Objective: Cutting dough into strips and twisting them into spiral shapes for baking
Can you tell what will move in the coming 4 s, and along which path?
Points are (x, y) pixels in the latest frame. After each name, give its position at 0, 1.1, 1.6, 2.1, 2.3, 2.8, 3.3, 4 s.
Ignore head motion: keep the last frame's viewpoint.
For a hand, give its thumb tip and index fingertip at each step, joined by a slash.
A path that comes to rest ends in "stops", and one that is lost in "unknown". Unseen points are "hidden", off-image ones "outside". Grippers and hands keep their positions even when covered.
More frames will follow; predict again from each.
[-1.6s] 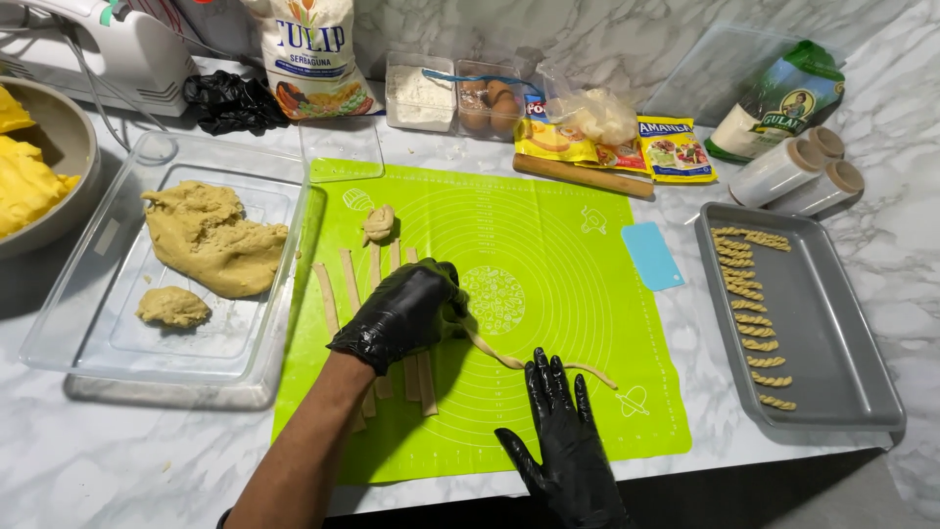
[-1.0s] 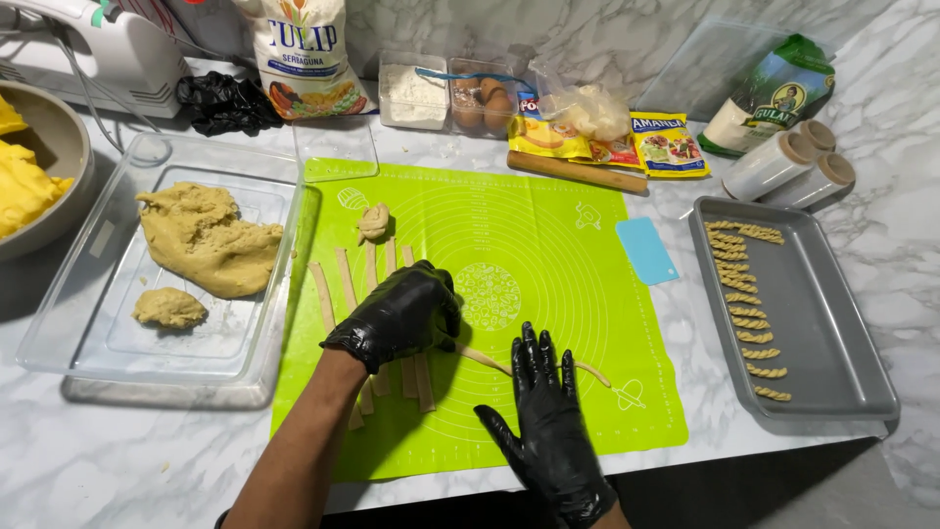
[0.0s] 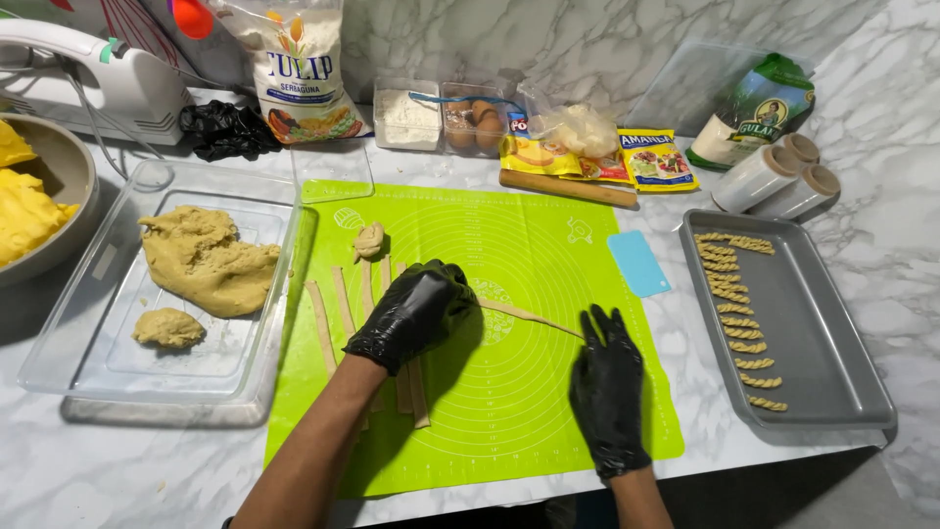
thin dough strip: (526, 316) (512, 353) (508, 365) (509, 380) (508, 379) (517, 320) (507, 330) (535, 352)
left hand: (458, 303)/(465, 302) (464, 326)/(474, 321) (444, 346)/(455, 339) (438, 351)/(446, 353) (427, 344)/(452, 351) (458, 318)/(463, 306) (444, 310)/(468, 308) (452, 336)/(457, 337)
right hand: (588, 351)/(582, 309) (486, 404)/(517, 340) (480, 408)/(515, 340) (523, 385)/(526, 334) (592, 374)/(572, 347) (547, 341)/(538, 305) (482, 368)/(512, 313) (460, 400)/(493, 335)

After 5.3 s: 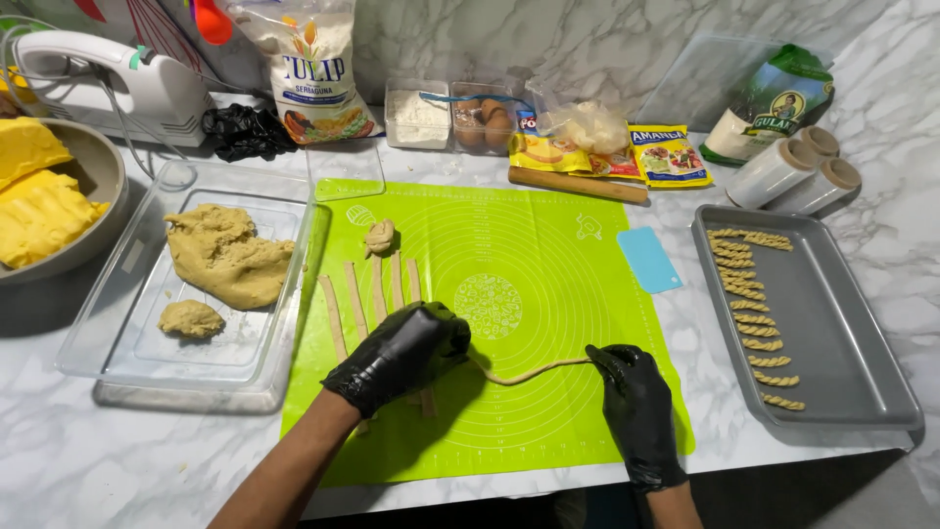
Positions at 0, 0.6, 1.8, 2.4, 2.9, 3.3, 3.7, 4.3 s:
thin dough strip: (526, 376) (536, 320) (524, 349) (512, 352) (522, 357) (513, 362) (522, 361) (553, 288)
left hand: (454, 350)/(459, 353) (460, 303)/(474, 296) (441, 308)/(456, 306) (444, 329)/(449, 324) (443, 339)/(441, 328) (454, 366)/(447, 347) (458, 345)/(461, 343) (467, 268)/(481, 252)
right hand: (610, 368)/(592, 347) (574, 363)/(594, 316) (445, 400)/(479, 334) (430, 405)/(467, 338) (411, 407)/(456, 334) (473, 403)/(499, 338) (606, 381)/(599, 360) (625, 332)/(620, 298)

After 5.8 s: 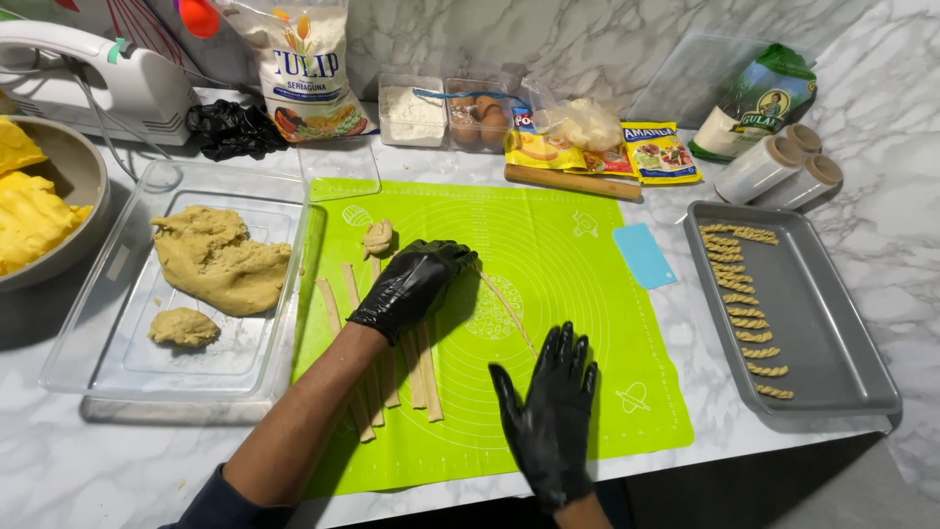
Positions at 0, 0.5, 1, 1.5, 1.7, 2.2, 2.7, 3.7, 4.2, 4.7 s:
thin dough strip: (517, 325) (488, 307) (505, 343) (498, 325) (496, 324) (501, 328) stops
left hand: (451, 269)/(475, 253) (447, 259)/(456, 255) (449, 266)/(455, 269) (459, 266)/(465, 265) (447, 263)/(446, 266) (446, 270)/(446, 276) (443, 269)/(444, 271) (449, 273)/(442, 276) stops
right hand: (493, 367)/(558, 327) (425, 363)/(494, 315) (536, 412)/(538, 381) (580, 368)/(578, 345) (557, 365)/(558, 355) (517, 345)/(522, 339) (515, 347)/(527, 320) (512, 353)/(523, 328) (514, 351)/(522, 343) (495, 375)/(517, 333)

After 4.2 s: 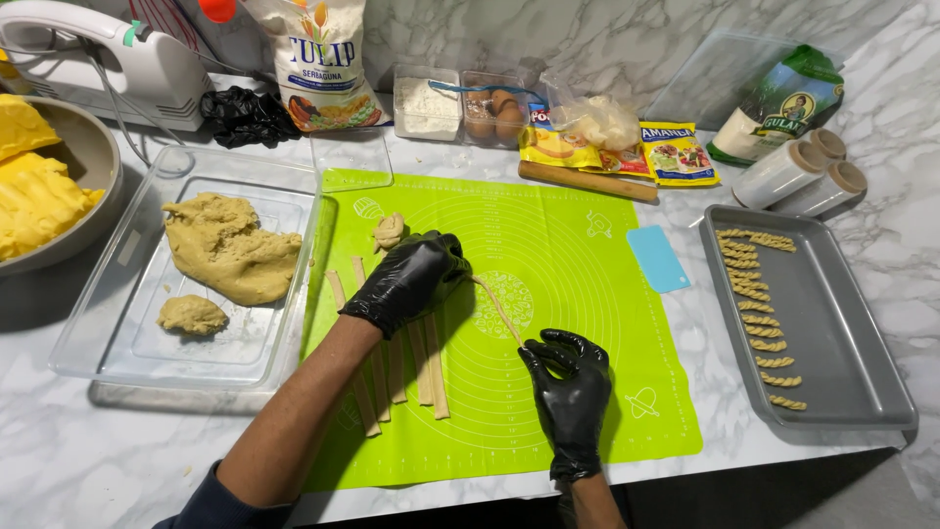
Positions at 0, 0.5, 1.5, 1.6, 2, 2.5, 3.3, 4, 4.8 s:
right hand: (525, 351)/(533, 343) (505, 375)/(528, 333) (570, 365)/(572, 353) (558, 363)/(565, 340) (538, 352)/(541, 329) (526, 345)/(525, 328) (552, 362)/(541, 335) (500, 383)/(527, 329) (487, 392)/(530, 336)

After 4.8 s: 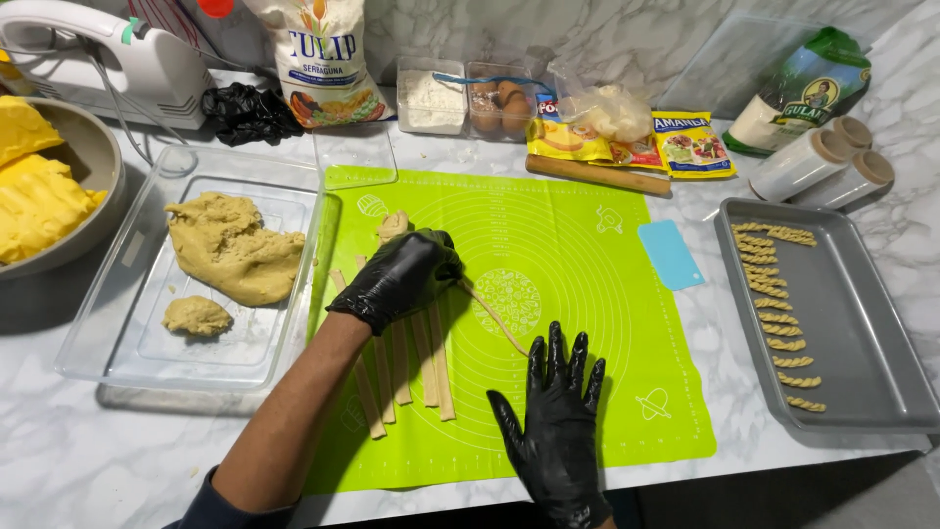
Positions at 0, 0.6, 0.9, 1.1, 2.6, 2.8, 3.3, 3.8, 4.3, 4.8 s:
right hand: (492, 393)/(536, 336) (543, 381)/(549, 356) (522, 366)/(519, 355) (522, 363)/(527, 345) (557, 387)/(562, 364) (533, 362)/(538, 354) (536, 357)/(537, 348) (528, 363)/(531, 345) (521, 363)/(536, 352) (514, 362)/(544, 338)

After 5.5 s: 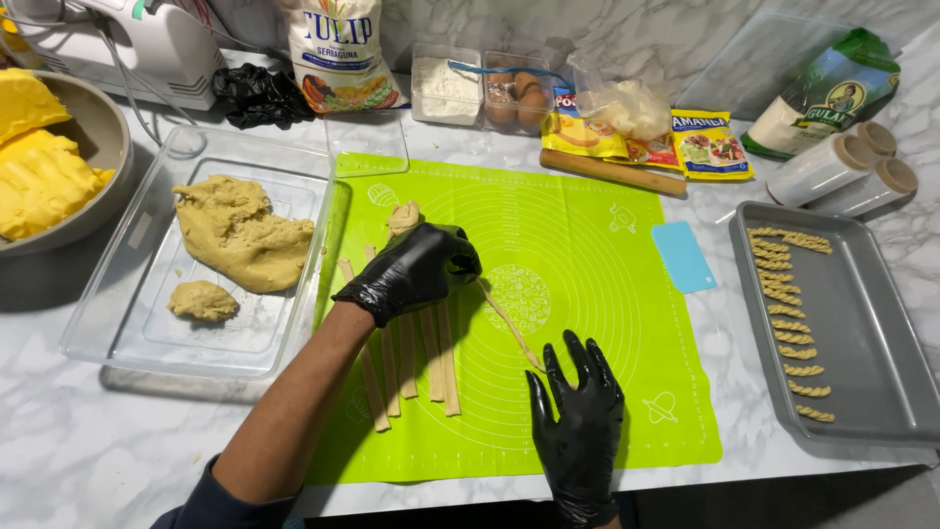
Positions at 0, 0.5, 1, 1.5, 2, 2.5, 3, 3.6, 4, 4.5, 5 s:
thin dough strip: (515, 334) (512, 328) (520, 338) (528, 347) (587, 335) (576, 317) (552, 307) (551, 300) (542, 288) (546, 280) (542, 263)
left hand: (464, 272)/(477, 272) (467, 273)/(477, 272) (468, 270)/(479, 269) (502, 274)/(507, 264) (584, 304)/(597, 289) (573, 300)/(572, 280) (555, 287)/(553, 270) (535, 277)/(534, 260) (519, 269)/(521, 253) (518, 267)/(518, 255) (514, 262)/(513, 253)
right hand: (533, 374)/(542, 348) (536, 356)/(539, 346) (556, 388)/(568, 367) (582, 387)/(586, 372) (612, 312)/(618, 301) (598, 295)/(595, 279) (550, 304)/(559, 293) (553, 315)/(571, 279) (562, 299)/(565, 295) (570, 305)/(566, 279) (561, 241)/(567, 229)

